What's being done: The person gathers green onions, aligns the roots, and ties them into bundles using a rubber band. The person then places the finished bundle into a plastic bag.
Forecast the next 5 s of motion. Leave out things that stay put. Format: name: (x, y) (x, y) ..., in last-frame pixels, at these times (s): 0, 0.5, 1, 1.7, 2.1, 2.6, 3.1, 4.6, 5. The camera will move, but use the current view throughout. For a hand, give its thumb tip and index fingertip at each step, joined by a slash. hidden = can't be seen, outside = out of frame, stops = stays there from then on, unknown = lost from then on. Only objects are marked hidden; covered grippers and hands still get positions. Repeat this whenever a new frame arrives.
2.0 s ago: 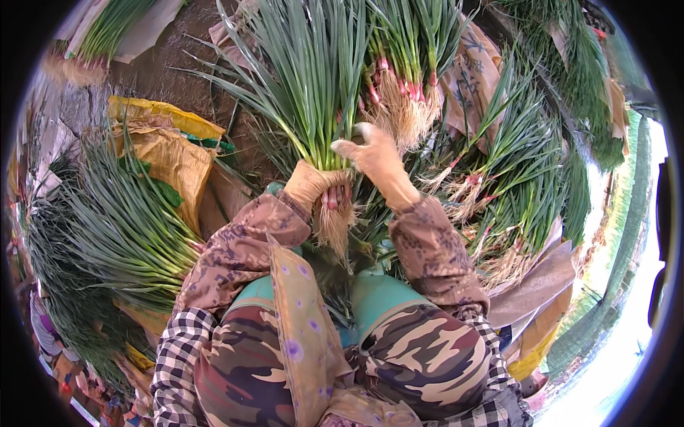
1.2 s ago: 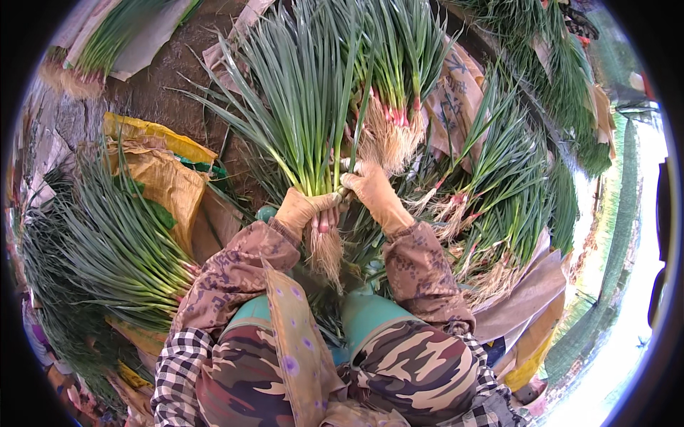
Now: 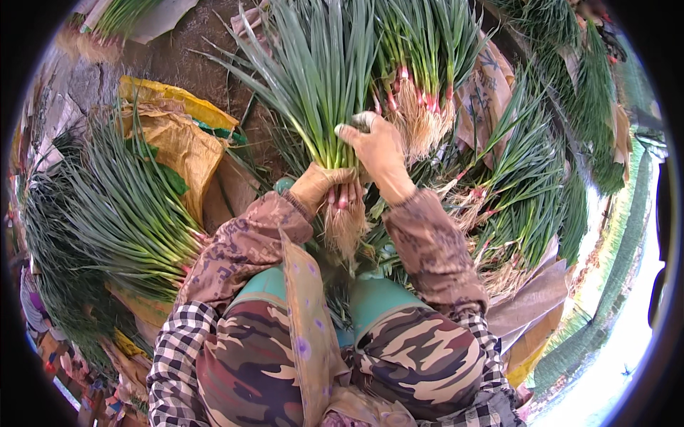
bunch of green onions: (325, 120) (326, 117) (294, 88) (337, 86) (336, 106) (333, 110) (348, 119) (338, 111) (346, 114)
left hand: (354, 172)/(351, 183) (348, 164)/(354, 161) (305, 125)/(321, 125) (369, 126)/(373, 124) (363, 150)/(359, 160) (362, 156)/(362, 156) (376, 183)/(369, 180) (361, 148)/(360, 159) (372, 152)/(370, 156)
right hand: (351, 127)/(362, 116) (360, 139)/(355, 137) (388, 202)/(388, 204) (419, 142)/(424, 142) (380, 150)/(376, 148) (371, 211)/(373, 202) (373, 156)/(384, 149) (371, 178)/(371, 165) (373, 134)/(379, 131)

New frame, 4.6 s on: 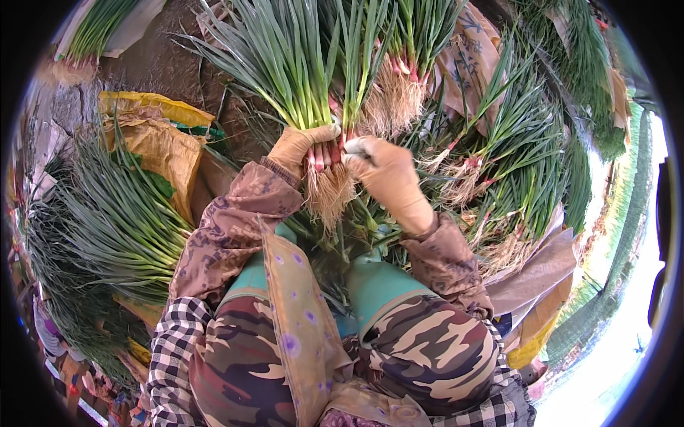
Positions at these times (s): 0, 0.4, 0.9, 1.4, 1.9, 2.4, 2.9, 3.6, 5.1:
bunch of green onions: (306, 91) (314, 93) (304, 100) (307, 113) (302, 115) (302, 104) (305, 99) (308, 98) (304, 104)
left hand: (334, 126)/(336, 138) (346, 128)/(346, 133) (336, 143)/(334, 150) (334, 156)/(336, 157) (334, 151)/(337, 154) (331, 144)/(335, 143) (339, 142)/(343, 135) (336, 138)/(341, 141) (333, 160)/(337, 162)
right hand: (350, 157)/(348, 143) (348, 110)/(354, 105) (353, 95)/(351, 97) (343, 115)/(337, 111) (330, 124)/(334, 123) (376, 201)/(383, 200) (459, 139)/(455, 136) (347, 175)/(346, 165) (354, 140)/(359, 131)

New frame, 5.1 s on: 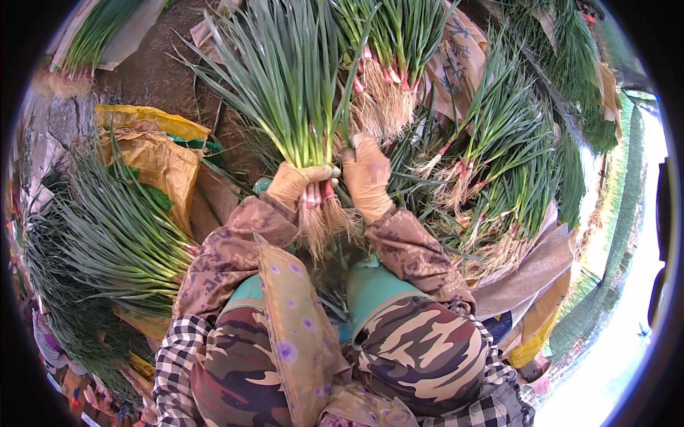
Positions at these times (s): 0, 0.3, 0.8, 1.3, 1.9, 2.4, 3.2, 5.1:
bunch of green onions: (299, 115) (239, 99) (287, 93) (295, 107) (292, 113) (288, 121) (279, 112) (297, 99)
left hand: (330, 170)/(333, 172) (254, 130)/(271, 103) (315, 125)/(329, 124) (322, 150)/(325, 158) (320, 151)/(325, 154) (320, 168)/(325, 168) (318, 168)/(320, 162) (323, 131)/(338, 119)
right hand: (349, 149)/(353, 140) (355, 213)/(359, 200) (398, 115)/(408, 108) (354, 156)/(353, 143) (385, 152)/(372, 168) (320, 137)/(319, 133) (389, 193)/(397, 191) (393, 92)/(400, 92)

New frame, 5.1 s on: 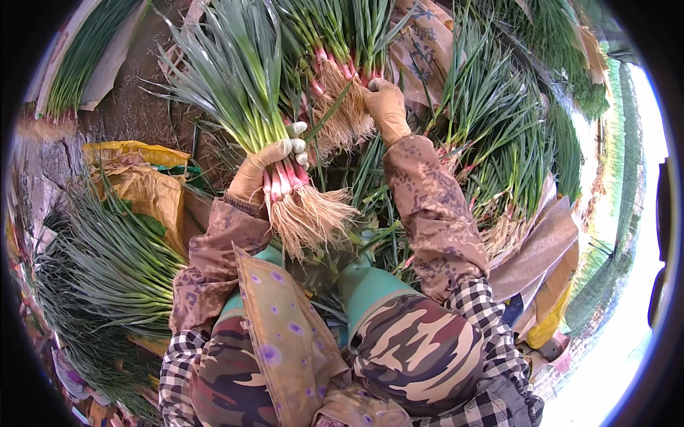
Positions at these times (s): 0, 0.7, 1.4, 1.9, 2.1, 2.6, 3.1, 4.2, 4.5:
bunch of green onions: (254, 115) (236, 119) (255, 126) (269, 131) (257, 134) (257, 139) (257, 143) (270, 116) (302, 107)
left hand: (282, 143)/(301, 127) (253, 142)/(280, 120) (289, 159)/(289, 172) (305, 168)/(303, 181) (289, 168)/(296, 155) (286, 177)/(296, 163) (290, 180)/(300, 182) (301, 174)/(296, 171) (327, 200)/(304, 171)
right hand: (360, 88)/(368, 87) (382, 82)/(383, 88) (299, 175)/(305, 156) (311, 137)/(310, 134) (335, 158)/(333, 158) (286, 145)/(288, 146) (288, 159)/(292, 155) (266, 171)/(299, 129) (290, 157)/(293, 149)

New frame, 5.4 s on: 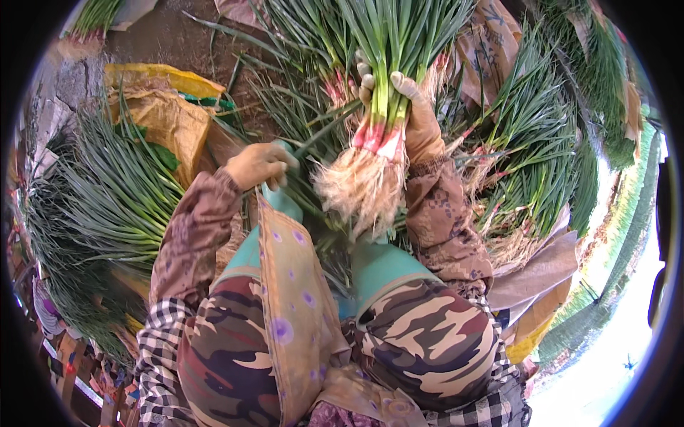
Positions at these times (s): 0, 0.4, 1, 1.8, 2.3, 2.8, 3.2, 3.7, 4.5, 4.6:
bunch of green onions: (389, 75) (353, 66) (313, 74) (162, 174) (118, 262) (103, 328) (121, 275) (138, 273) (144, 238) (147, 237)
left hand: (287, 169)/(292, 164) (363, 148)/(320, 82) (293, 146)/(279, 104) (172, 242)/(128, 218) (146, 287)/(116, 282) (115, 324)/(108, 312) (142, 276)/(140, 271) (170, 280)/(165, 275) (166, 248)/(157, 253) (160, 253)/(151, 257)
right hand: (400, 75)/(367, 66) (349, 95)/(332, 94) (283, 172)/(268, 143) (437, 216)/(426, 217) (427, 246)/(423, 242) (460, 214)/(457, 200) (59, 219)/(68, 156) (205, 216)/(208, 210) (171, 243)/(174, 233) (155, 236)/(158, 228)

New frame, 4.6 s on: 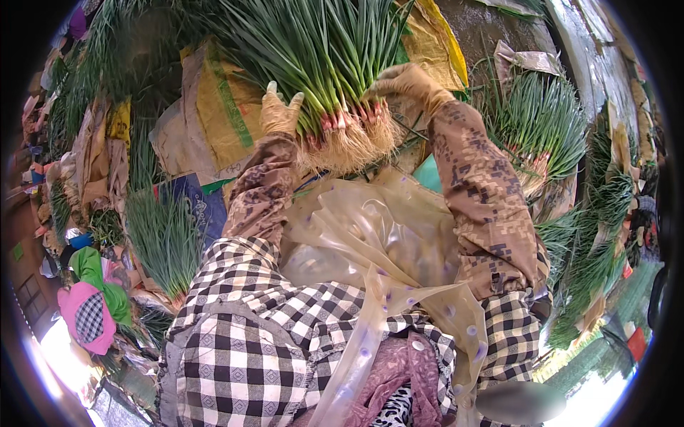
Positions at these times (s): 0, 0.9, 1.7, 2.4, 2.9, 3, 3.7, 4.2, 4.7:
bunch of green onions: (305, 73) (311, 62) (288, 59) (276, 70) (285, 68) (283, 72) (287, 68) (273, 73) (282, 77)
left hand: (302, 94)/(273, 86) (326, 59)/(271, 59) (348, 83)/(322, 83) (314, 92)/(309, 93) (306, 99)/(293, 92) (281, 100)/(261, 98) (335, 49)/(292, 35) (325, 44)/(283, 36) (330, 85)/(290, 89)
right hand: (374, 85)/(373, 84) (559, 252)/(563, 249) (485, 144)/(478, 136) (480, 130)/(472, 122) (485, 130)/(477, 123) (472, 126)/(465, 120) (355, 83)/(393, 67) (415, 88)/(415, 87) (486, 101)/(479, 99)

